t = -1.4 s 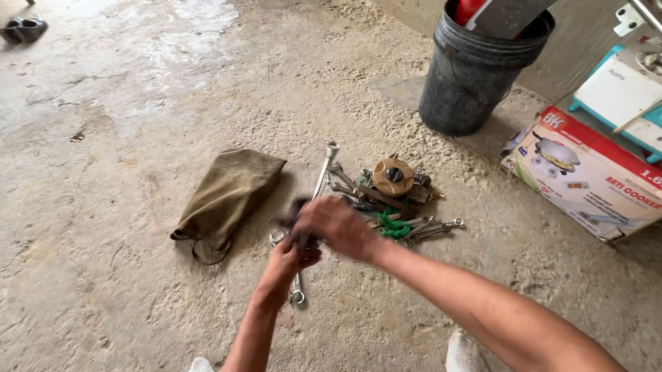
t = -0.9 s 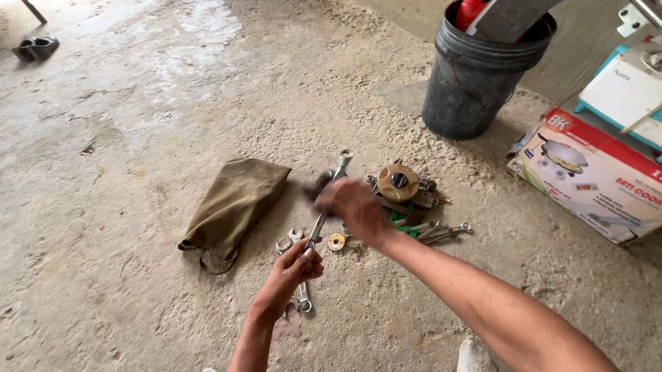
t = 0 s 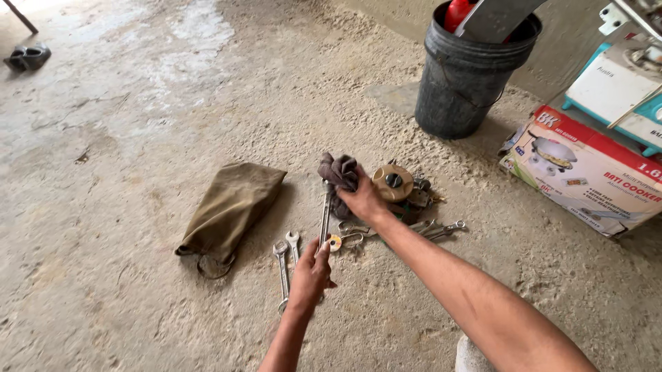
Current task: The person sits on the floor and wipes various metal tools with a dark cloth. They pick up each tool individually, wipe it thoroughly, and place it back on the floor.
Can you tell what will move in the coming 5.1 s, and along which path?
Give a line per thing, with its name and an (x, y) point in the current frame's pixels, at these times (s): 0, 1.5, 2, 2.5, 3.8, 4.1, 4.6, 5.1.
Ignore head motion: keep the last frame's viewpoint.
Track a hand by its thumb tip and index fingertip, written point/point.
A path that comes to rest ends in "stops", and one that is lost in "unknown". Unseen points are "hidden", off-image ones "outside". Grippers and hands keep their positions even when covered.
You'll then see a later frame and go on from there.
dark cloth: (339, 178) (335, 178) (325, 184) (343, 179) (352, 201) (363, 210) (370, 224) (368, 226)
long silver ring wrench: (325, 222) (322, 219) (312, 229) (322, 219) (322, 220) (323, 227) (321, 236) (319, 238)
left hand: (329, 246)/(329, 238) (314, 243)/(316, 246) (288, 227)/(307, 237) (314, 238)/(319, 243) (307, 246)/(306, 239) (305, 250)/(305, 241) (299, 255)/(302, 250) (293, 255)/(296, 248)
right hand: (334, 186)/(341, 168) (342, 196)/(344, 172) (330, 199)/(327, 184) (344, 184)/(345, 182) (357, 189)/(344, 187) (359, 198)/(363, 207) (356, 220)/(350, 212) (354, 217)/(347, 211)

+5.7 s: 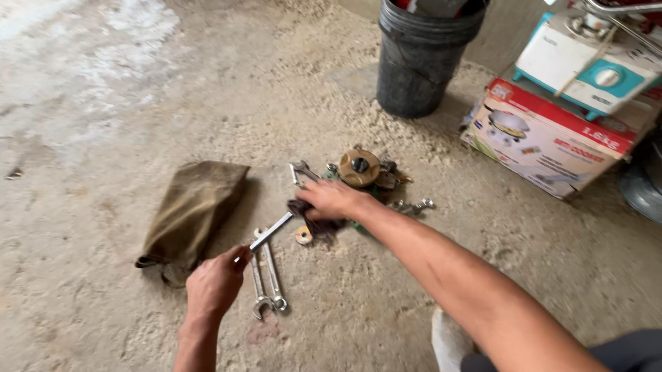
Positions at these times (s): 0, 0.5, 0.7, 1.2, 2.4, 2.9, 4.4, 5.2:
dark cloth: (316, 217) (251, 207) (267, 183) (241, 220) (285, 271) (282, 243) (302, 279) (290, 290)
long silver ring wrench: (269, 234) (257, 240) (262, 242) (252, 230) (219, 208) (218, 257) (273, 263) (278, 252)
left hand: (247, 258)/(247, 251) (255, 242)/(263, 249) (233, 228)/(265, 238) (208, 229)/(251, 234) (249, 226)/(249, 221) (239, 242)/(253, 239) (278, 263)/(278, 262) (269, 301)/(260, 280)
right hand: (309, 217)/(298, 196) (270, 215)/(252, 206) (283, 212)/(267, 197) (270, 224)/(250, 233) (274, 257)/(285, 244) (277, 238)/(277, 226) (295, 269)/(297, 260) (284, 286)/(281, 264)

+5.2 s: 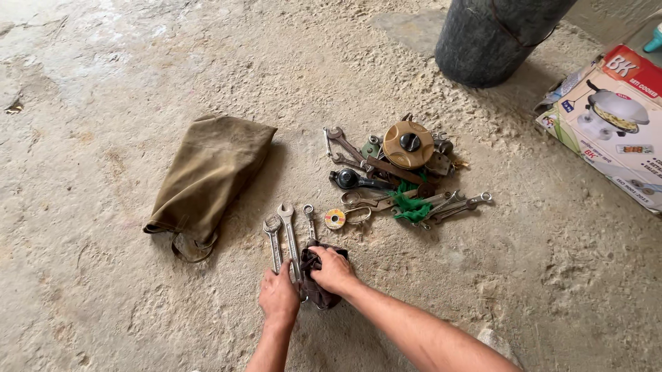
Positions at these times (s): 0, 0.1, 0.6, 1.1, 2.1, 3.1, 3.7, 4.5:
dark cloth: (321, 279) (316, 279) (309, 267) (306, 261) (293, 259) (314, 270) (320, 265) (333, 240)
long silver ring wrench: (313, 240) (313, 240) (313, 240) (306, 223) (269, 243) (275, 244) (282, 244) (292, 229)
silver open-end wrench: (276, 251) (276, 251) (276, 251) (277, 256) (253, 257) (251, 258) (255, 255) (255, 255)
silver combination wrench: (292, 245) (292, 245) (292, 245) (290, 238) (264, 249) (266, 251) stops
left hand: (296, 287)/(287, 261) (292, 288)/(287, 263) (296, 287)/(292, 258) (301, 294)/(282, 269) (281, 300)/(272, 274) (294, 279)/(280, 271) (298, 271)/(290, 268) (315, 244)/(317, 233)
right hand: (314, 275)/(312, 248) (307, 274)/(302, 247) (303, 258)/(308, 234) (303, 247)/(315, 232) (288, 260)/(295, 237) (316, 264)/(327, 241) (321, 256)/(328, 236) (335, 233)/(347, 213)

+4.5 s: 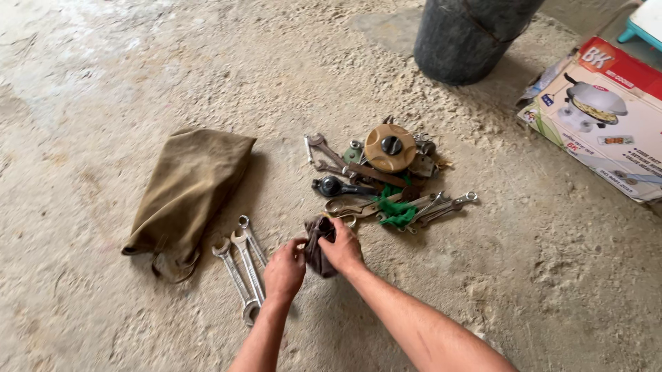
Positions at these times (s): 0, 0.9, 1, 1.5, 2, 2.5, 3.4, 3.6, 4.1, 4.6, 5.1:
dark cloth: (320, 247) (402, 219) (398, 226) (409, 220) (414, 228) (418, 225) (429, 221) (427, 226) (401, 229) (387, 227) (366, 229)
shiny silver wrench: hidden hidden hidden (447, 189) (447, 189) (447, 189) (447, 189) (435, 190) (413, 199) (374, 210) (352, 224)
small dark open-end wrench: hidden hidden hidden hidden hidden hidden hidden hidden (393, 197) (364, 256) (315, 355)
slim silver combination wrench: (448, 207) (448, 207) (448, 207) (448, 207) (448, 207) (448, 207) (451, 193) (438, 189) (424, 195) stops
left hand: (301, 252)/(303, 241) (382, 214)/(388, 194) (391, 213)/(394, 192) (371, 210)/(370, 196) (398, 206)/(397, 200) (400, 213)/(406, 211) (406, 177)/(403, 180) (422, 189)/(413, 191) (388, 201)/(384, 202) (358, 203)/(361, 199) (334, 246)/(346, 242)
right hand: (321, 240)/(333, 219) (416, 202)/(433, 210) (408, 209)/(419, 215) (424, 210)/(441, 202) (426, 210)/(426, 205) (440, 196)/(418, 206) (459, 198)/(478, 197) (436, 196)/(447, 185) (420, 211)/(434, 212) (382, 193)/(380, 197) (374, 181)/(367, 188)

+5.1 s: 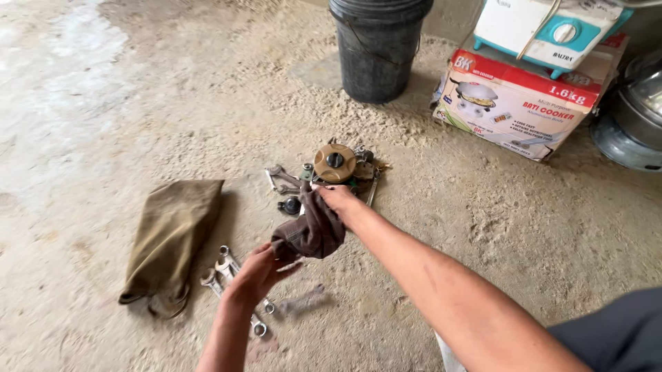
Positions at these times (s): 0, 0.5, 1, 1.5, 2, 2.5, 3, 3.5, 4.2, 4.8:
dark cloth: (312, 227) (290, 277) (270, 207) (246, 254) (277, 197) (245, 232) (251, 228) (237, 249) (245, 240) (278, 195)
shiny silver wrench: (296, 223) (265, 240) (230, 245) (241, 228) (245, 236) (245, 239) (245, 242) hidden hidden (264, 236)
left hand: (282, 243)/(293, 238) (272, 254)/(280, 247) (242, 252)/(248, 248) (248, 270)/(258, 263) (233, 261)/(239, 244) (246, 263)/(251, 244) (247, 255)/(251, 242) (243, 260)/(249, 245) (247, 256)/(252, 242) (256, 260)/(262, 241)
right hand: (308, 186)/(306, 193) (272, 263)/(280, 241) (278, 215)/(279, 196) (271, 224)/(257, 218) (285, 214)/(292, 197) (258, 259)/(241, 214) (273, 218)/(244, 211) (252, 236)/(236, 235) (266, 240)/(253, 228) (287, 202)/(274, 197)

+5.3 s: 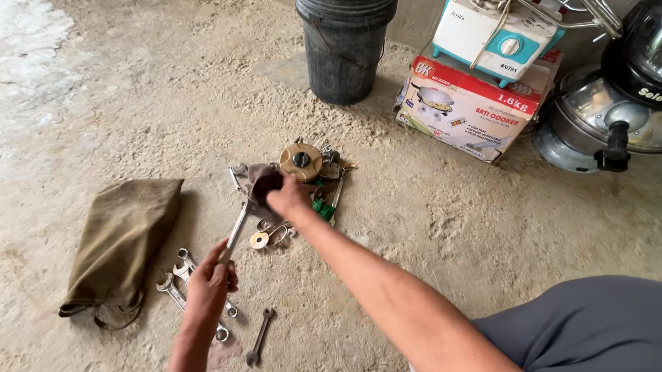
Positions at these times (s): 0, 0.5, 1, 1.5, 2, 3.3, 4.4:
dark cloth: (265, 190) (267, 216) (271, 193) (273, 197) (238, 198) (228, 237) (171, 197)
shiny silver wrench: (236, 231) (249, 253) (256, 234) (254, 236) (232, 234) hidden (196, 238)
left hand: (227, 263)/(228, 243) (246, 268)/(246, 242) (251, 260)/(256, 248) (236, 254)/(256, 258) (235, 253)/(243, 254) (231, 254)/(240, 254) (201, 251)/(206, 242)
right hand: (259, 195)/(260, 185) (260, 207)/(261, 212) (263, 194)/(269, 187) (268, 195)/(262, 188) (233, 218)/(239, 188) (257, 235)/(230, 233) (198, 195)/(167, 194)

